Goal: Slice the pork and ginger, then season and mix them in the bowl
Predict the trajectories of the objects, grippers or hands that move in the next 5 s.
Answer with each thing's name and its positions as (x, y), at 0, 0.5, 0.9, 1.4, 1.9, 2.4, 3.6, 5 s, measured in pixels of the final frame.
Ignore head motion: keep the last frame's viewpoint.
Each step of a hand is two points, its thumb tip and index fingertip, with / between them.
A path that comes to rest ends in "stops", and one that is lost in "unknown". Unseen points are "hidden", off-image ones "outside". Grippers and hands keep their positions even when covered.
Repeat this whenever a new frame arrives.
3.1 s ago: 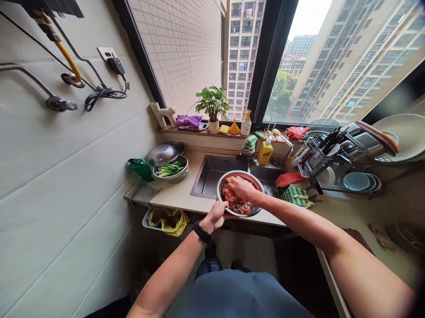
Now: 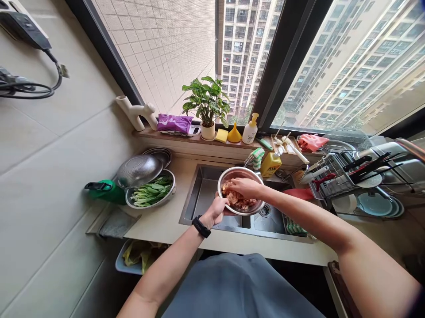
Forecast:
left hand: (231, 204)/(227, 193) (228, 199)/(222, 189) (233, 202)/(226, 192) (232, 201)/(225, 191) (233, 202)/(227, 191) (231, 201)/(223, 192) (230, 202)/(224, 193) (228, 196)/(222, 187)
right hand: (237, 195)/(231, 190) (239, 203)/(237, 194) (237, 186)/(234, 184) (232, 195)/(233, 184) (228, 200)/(231, 180) (235, 205)/(231, 180) (235, 203)/(228, 193) unknown

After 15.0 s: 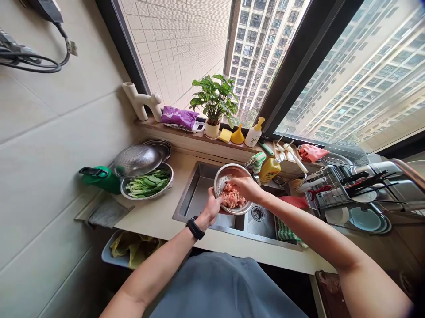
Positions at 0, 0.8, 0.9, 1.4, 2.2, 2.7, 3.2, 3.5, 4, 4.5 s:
stainless steel mixing bowl: (234, 189) (238, 187) (237, 189) (240, 189) (236, 188) (235, 186) (242, 188) stops
raw pork slices: (233, 195) (234, 194) (233, 194) (237, 195) (234, 196) (234, 193) (238, 192) (235, 195) (240, 189) (236, 193)
right hand: (234, 188)/(229, 188) (237, 195)/(227, 186) (237, 205)/(223, 186) (237, 191)/(232, 187) (236, 195)/(226, 194) (236, 186)/(233, 183) (242, 183)/(237, 181) (238, 204)/(226, 189) (242, 182)/(239, 180) (236, 204)/(236, 181)

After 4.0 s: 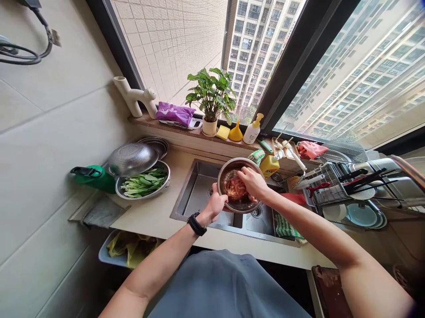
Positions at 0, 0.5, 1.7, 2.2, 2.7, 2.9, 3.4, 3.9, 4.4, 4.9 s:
raw pork slices: (238, 187) (234, 192) (233, 190) (232, 194) (237, 199) (233, 198) (240, 201) (232, 195) (231, 193) (232, 199)
right hand: (240, 180)/(237, 179) (234, 203)/(234, 179) (230, 199)/(237, 186) (240, 205)/(224, 200) (233, 187)/(231, 189) (233, 188)/(234, 194) (237, 176)/(239, 179) (237, 182)/(235, 187) (237, 190)/(240, 188) (237, 188)/(233, 187)

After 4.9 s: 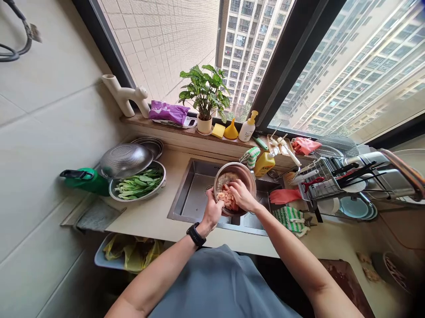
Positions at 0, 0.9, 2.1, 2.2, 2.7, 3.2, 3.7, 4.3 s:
raw pork slices: (229, 197) (234, 205) (231, 200) (231, 200) (233, 197) (230, 195) (231, 198) (234, 200)
right hand: (234, 186)/(230, 185) (232, 201)/(225, 199) (234, 202)/(224, 190) (233, 207)/(222, 193) (243, 193)/(240, 190) (231, 205)/(230, 180) (234, 199)/(225, 189) (235, 203)/(232, 192)

